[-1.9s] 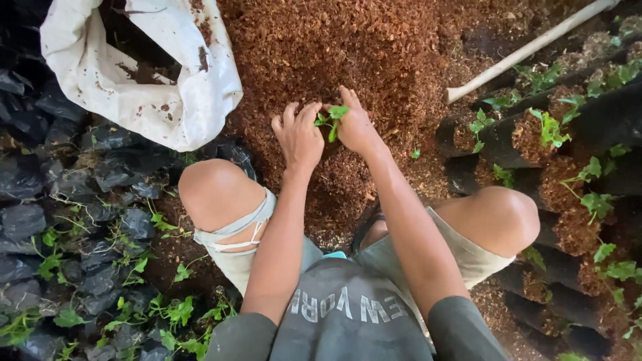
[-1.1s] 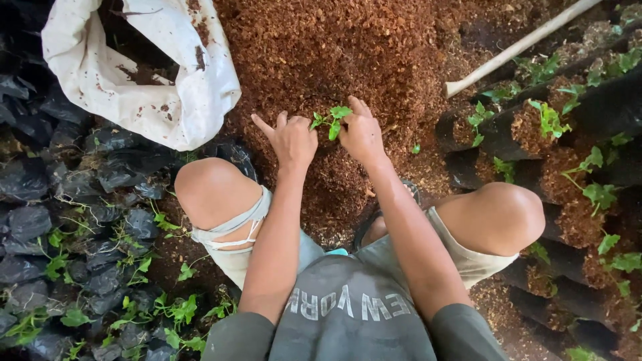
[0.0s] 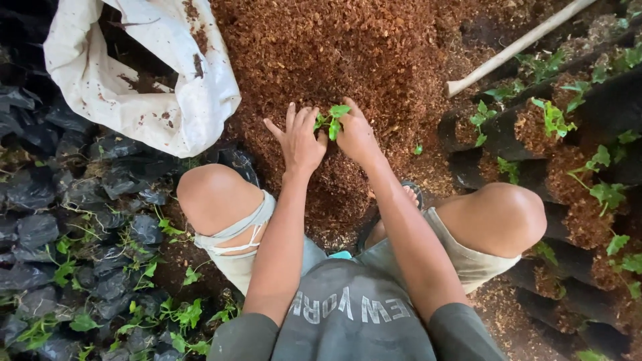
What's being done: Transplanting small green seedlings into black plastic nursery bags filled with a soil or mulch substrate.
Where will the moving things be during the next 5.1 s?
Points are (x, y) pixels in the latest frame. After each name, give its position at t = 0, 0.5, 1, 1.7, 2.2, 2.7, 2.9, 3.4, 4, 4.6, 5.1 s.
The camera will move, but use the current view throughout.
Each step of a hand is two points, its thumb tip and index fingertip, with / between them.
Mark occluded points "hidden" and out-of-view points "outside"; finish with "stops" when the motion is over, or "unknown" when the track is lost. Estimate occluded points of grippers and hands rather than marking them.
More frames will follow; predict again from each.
green seedling in black nursery bag: (331, 123) (329, 127) (328, 126) (327, 128) (325, 131) (319, 130) (319, 130) (320, 128) stops
left hand: (320, 133)/(316, 112) (314, 133)/(316, 116) (305, 132)/(308, 126) (322, 131)/(310, 114) (322, 127)/(309, 115) (317, 125)/(311, 125) (318, 126)/(309, 127) (321, 123)/(311, 127) (321, 124)/(314, 128) stops
right hand: (336, 127)/(335, 115) (338, 123)/(336, 111) (342, 119)/(343, 110) (339, 170)/(341, 159) (353, 132)/(355, 118) (334, 173)/(341, 155) (338, 171)/(342, 165) (336, 126)/(338, 107) (330, 132)/(336, 107) (321, 159)/(320, 133) (325, 132)/(336, 107)

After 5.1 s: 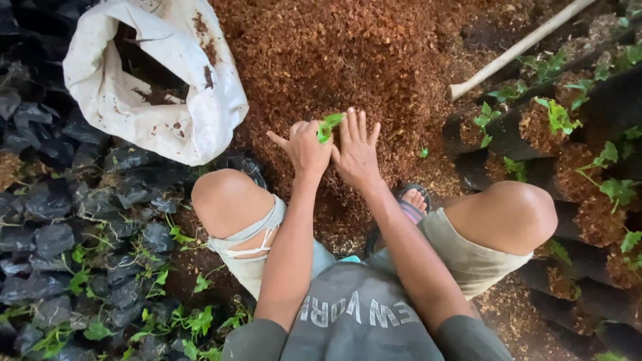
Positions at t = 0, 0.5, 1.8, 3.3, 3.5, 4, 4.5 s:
green seedling in black nursery bag: (329, 129) (327, 133) (329, 138) (339, 144) (339, 146) (340, 144) (337, 137)
left hand: (330, 126)/(324, 130) (296, 119)/(290, 114) (306, 135)/(305, 118) (332, 142)/(334, 132) (333, 140)/(333, 133) (330, 140)/(334, 118) (325, 148)/(327, 119)
right hand: (333, 138)/(343, 113) (364, 115)/(355, 108) (347, 169)/(358, 159) (350, 117)/(343, 106) (330, 124)/(323, 114) (351, 131)/(342, 114) (332, 159)/(334, 138)

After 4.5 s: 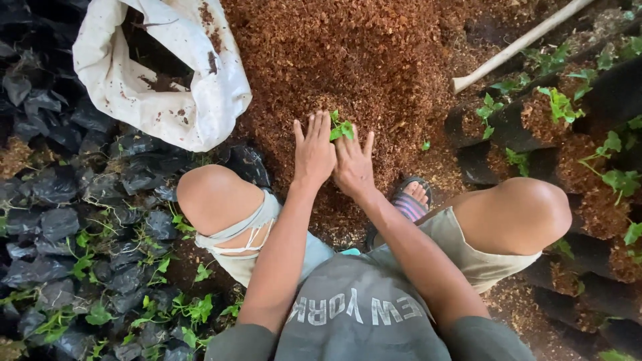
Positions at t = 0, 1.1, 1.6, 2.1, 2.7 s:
left hand: (325, 142)/(328, 114) (332, 134)/(332, 113) (332, 149)/(323, 122) (331, 141)/(321, 114) (319, 134)/(305, 106)
right hand: (333, 153)/(334, 132) (337, 140)/(341, 114) (333, 163)/(330, 141) (343, 146)/(347, 121) (360, 129)/(361, 128)

